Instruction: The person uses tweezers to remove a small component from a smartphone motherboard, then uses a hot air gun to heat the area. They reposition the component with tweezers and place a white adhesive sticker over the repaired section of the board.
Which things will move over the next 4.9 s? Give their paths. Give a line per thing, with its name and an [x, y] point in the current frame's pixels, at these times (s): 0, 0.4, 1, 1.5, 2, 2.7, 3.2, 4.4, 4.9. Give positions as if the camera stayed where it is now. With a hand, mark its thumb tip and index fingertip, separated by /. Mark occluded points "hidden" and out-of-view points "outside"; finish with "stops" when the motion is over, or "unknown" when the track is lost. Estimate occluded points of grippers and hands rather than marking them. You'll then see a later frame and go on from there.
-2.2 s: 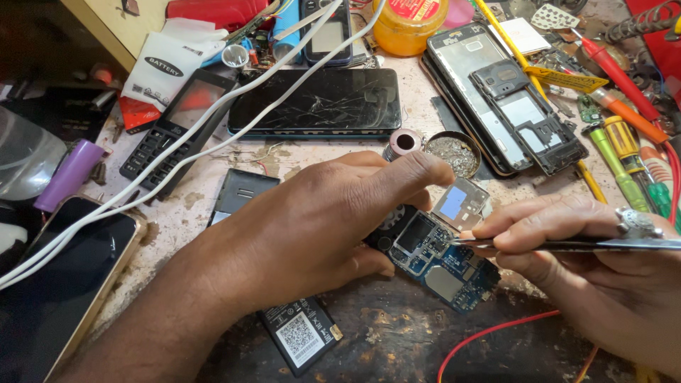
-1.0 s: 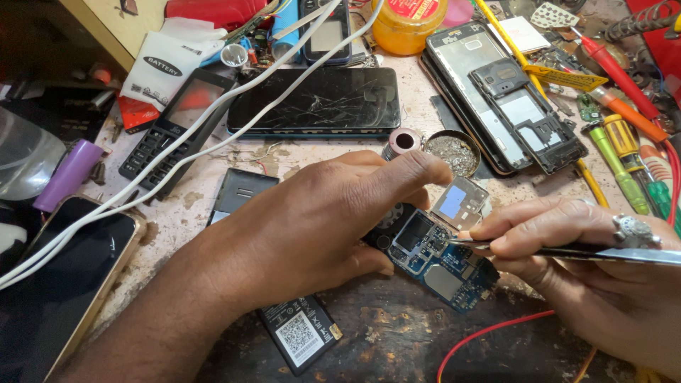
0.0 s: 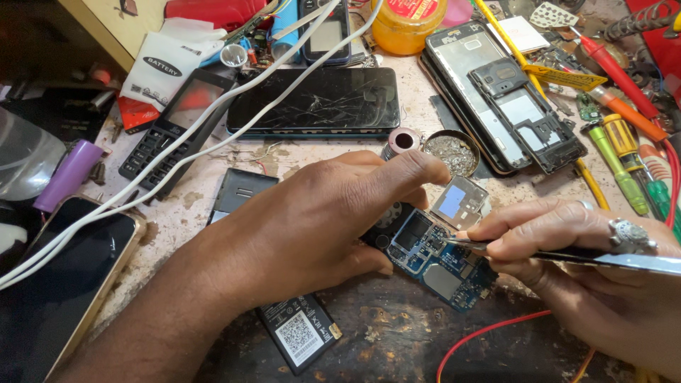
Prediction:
metal tweezers: [572, 255] [574, 255] [572, 258] [572, 260] [573, 261] [590, 243] [593, 232] [583, 267] [578, 271]
right hand: [505, 259]/[499, 247] [506, 257]/[502, 246] [507, 267]/[497, 252] [515, 263]/[498, 250] [513, 268]/[499, 249] [518, 248]/[517, 233] [528, 242]/[533, 222] [502, 262]/[504, 256] [501, 267]/[502, 254]

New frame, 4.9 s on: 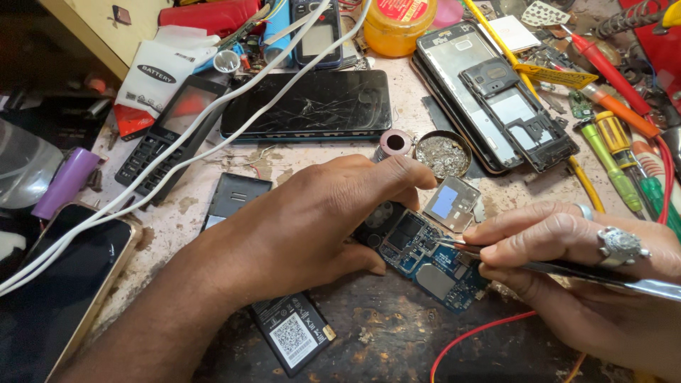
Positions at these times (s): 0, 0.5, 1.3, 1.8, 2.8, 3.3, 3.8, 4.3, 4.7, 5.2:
metal tweezers: [566, 269] [566, 270] [564, 272] [566, 267] [570, 250] [581, 226] [616, 204] [568, 211] [482, 193] [355, 126]
blue phone motherboard: [426, 254] [426, 254] [425, 255] [425, 255] [424, 255] [418, 264] [471, 315] [471, 315] [471, 315] [429, 278]
left hand: [389, 272]/[432, 178] [388, 273]/[432, 177] [386, 274]/[429, 177] [386, 274]/[431, 178] [387, 274]/[430, 181] [385, 279]/[419, 196] [431, 259]/[448, 182] [535, 257]/[558, 207] [493, 240]/[496, 209] [403, 171]/[393, 151]
right hand: [491, 267]/[491, 254] [496, 273]/[489, 258] [493, 273]/[487, 257] [490, 266]/[490, 253] [507, 255]/[503, 242] [506, 258]/[486, 252] [534, 231]/[558, 214] [505, 269]/[531, 217] [477, 280]/[532, 189] [440, 333]/[452, 233]

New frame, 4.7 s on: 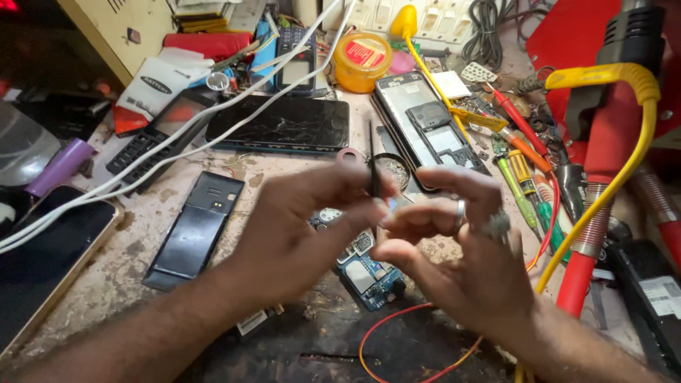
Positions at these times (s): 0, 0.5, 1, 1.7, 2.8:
metal tweezers: [373, 176] [288, 121] [267, 99] [260, 124] [282, 148]
blue phone motherboard: [360, 266] [346, 252] [326, 246] stops
yellow-handled soldering iron: [564, 80] [564, 80] [564, 80] [558, 113] [543, 100]
left hand: [378, 209]/[385, 189] [322, 157]/[318, 144] [313, 144]/[306, 120] [301, 168]/[293, 137] [312, 194]/[302, 168]
right hand: [381, 253]/[420, 182] [354, 302]/[369, 219] [494, 135]/[547, 94] [580, 107]/[553, 119] [560, 146]/[541, 143]

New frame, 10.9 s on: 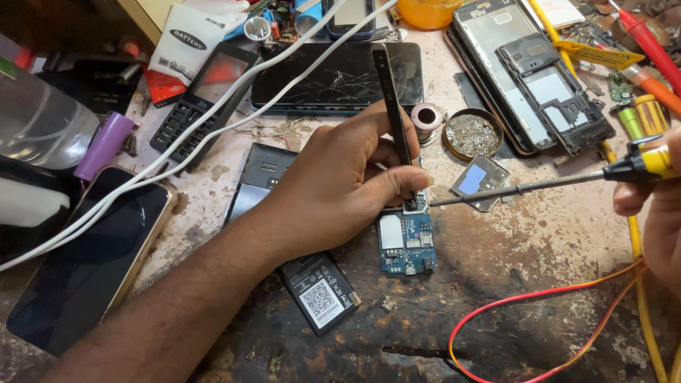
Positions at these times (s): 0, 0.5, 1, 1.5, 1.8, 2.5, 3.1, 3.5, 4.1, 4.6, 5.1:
yellow-handled soldering iron: [617, 172] [617, 172] [609, 175] [600, 177] [597, 178] [599, 177] [599, 179] [599, 180] [596, 181] [613, 172] [610, 175]
right hand: [680, 180]/[659, 177] [653, 171]/[642, 182] [658, 174]/[647, 189] [669, 164]/[647, 182] [666, 165]/[641, 177] [667, 167]/[641, 184] [666, 167]/[642, 183] [669, 173]/[647, 187] [665, 171]/[640, 185] [668, 167]/[637, 180] [668, 169]/[631, 184]

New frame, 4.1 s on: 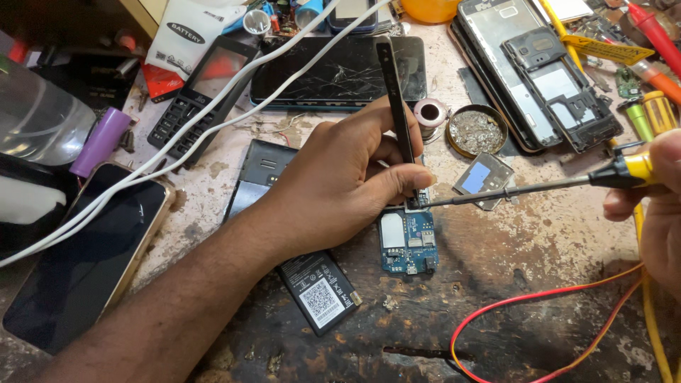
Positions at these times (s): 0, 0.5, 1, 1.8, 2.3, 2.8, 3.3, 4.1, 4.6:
yellow-handled soldering iron: [603, 178] [620, 169] [617, 172] [604, 177] [602, 177] [603, 176] [606, 176] [603, 178] [600, 178]

